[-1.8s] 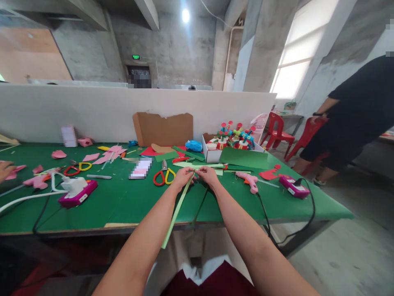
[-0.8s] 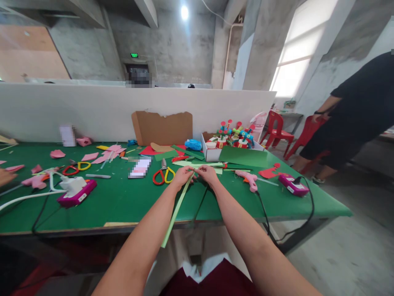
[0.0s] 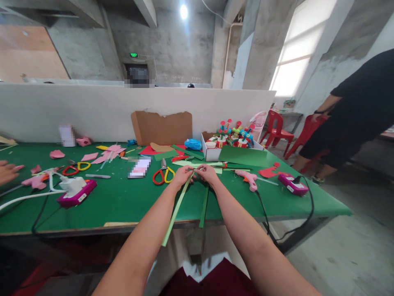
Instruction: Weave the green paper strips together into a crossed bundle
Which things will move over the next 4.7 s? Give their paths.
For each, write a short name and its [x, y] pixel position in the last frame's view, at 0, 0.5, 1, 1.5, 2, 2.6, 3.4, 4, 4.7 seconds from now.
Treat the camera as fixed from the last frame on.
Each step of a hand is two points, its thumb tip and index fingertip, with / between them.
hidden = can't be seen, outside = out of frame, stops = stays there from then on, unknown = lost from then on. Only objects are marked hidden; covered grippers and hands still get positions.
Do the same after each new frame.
light green paper strip: [177, 208] [176, 208] [177, 211] [182, 207] [191, 203] [205, 209] [204, 212] [211, 207] [188, 177]
dark green paper strip: [204, 202] [205, 203] [204, 201] [214, 187] [207, 179] hidden hidden hidden [195, 193]
left hand: [196, 171]/[195, 170] [196, 171]/[194, 171] [196, 171]/[195, 171] [188, 164]/[185, 166] [184, 163]/[182, 164] [193, 167]/[190, 170] [195, 171]/[192, 170] [194, 174]/[198, 173] [196, 169]/[192, 171]
right hand: [193, 169]/[197, 170] [194, 170]/[197, 170] [195, 171]/[196, 172] [204, 159]/[205, 164] [199, 161]/[196, 163] [192, 168]/[194, 169] [195, 169]/[197, 169] [196, 169]/[200, 168] [195, 171]/[196, 170]

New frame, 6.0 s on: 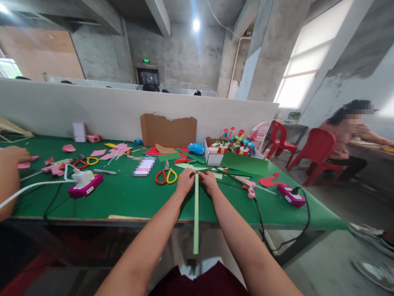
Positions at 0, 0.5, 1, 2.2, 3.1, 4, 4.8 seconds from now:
light green paper strip: [196, 211] [202, 206] [208, 199] [218, 169] [222, 174] [225, 173] [222, 175]
left hand: [194, 175]/[196, 176] [195, 174]/[193, 174] [197, 176]/[194, 174] [194, 173]/[189, 170] [197, 173]/[193, 175] stops

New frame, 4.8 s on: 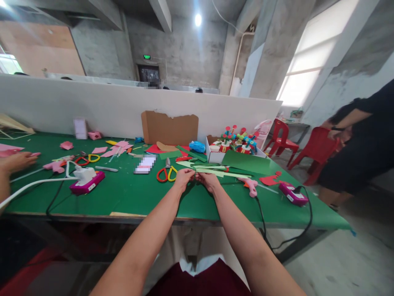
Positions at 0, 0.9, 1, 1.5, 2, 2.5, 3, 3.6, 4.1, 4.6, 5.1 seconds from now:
light green paper strip: [223, 173] [218, 196] [217, 189] [167, 161] [167, 170] [168, 168] [175, 166] [192, 170] [185, 168] [182, 165] [178, 166]
dark green paper strip: hidden [205, 194] [205, 194] [197, 167] [197, 167] [197, 168] [197, 167] [203, 165] [198, 166] [205, 162] [204, 162]
left hand: [198, 171]/[194, 172] [202, 173]/[196, 173] [201, 171]/[196, 172] [197, 170]/[194, 173] [197, 170]/[193, 173] [197, 169]/[194, 173] [199, 172]/[195, 175] [201, 178]/[199, 178] [200, 172]/[195, 174] stops
right hand: [195, 171]/[197, 172] [197, 169]/[198, 171] [196, 170]/[198, 172] [196, 171]/[198, 172] [195, 170]/[198, 172] [195, 170]/[198, 172] [196, 169]/[198, 171] [205, 155]/[205, 159] [205, 163]/[200, 167] [198, 168]/[201, 173] [197, 170]/[199, 173]

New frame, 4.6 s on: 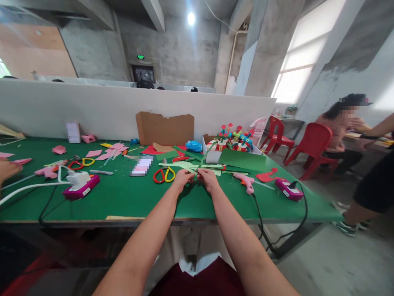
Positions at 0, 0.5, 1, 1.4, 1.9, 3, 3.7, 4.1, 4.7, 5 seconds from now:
light green paper strip: [179, 165] [175, 166] [173, 168] [173, 168] [175, 166] [181, 164] [180, 157] [199, 163] stops
dark green paper strip: [202, 161] [200, 161] [200, 162] [198, 162] [203, 160] [214, 172] [215, 193] [192, 197] [159, 187] [162, 172]

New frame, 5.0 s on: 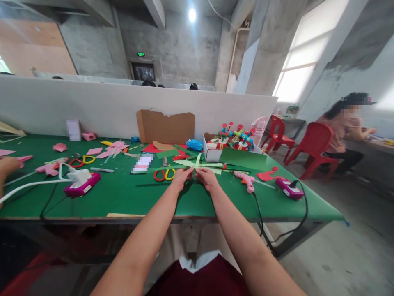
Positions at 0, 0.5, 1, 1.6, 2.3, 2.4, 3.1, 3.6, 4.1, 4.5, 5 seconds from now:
dark green paper strip: [163, 170] [171, 166] [172, 165] [174, 164] [175, 165] [174, 165] [189, 163] [190, 163] stops

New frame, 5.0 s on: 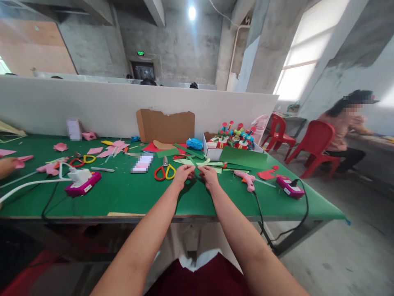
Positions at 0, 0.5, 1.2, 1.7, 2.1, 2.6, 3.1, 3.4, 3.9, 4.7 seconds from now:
light green paper strip: [203, 164] [202, 164] [201, 163] [205, 167] [218, 174] [191, 190] [167, 172] [166, 163] [168, 161] [169, 165]

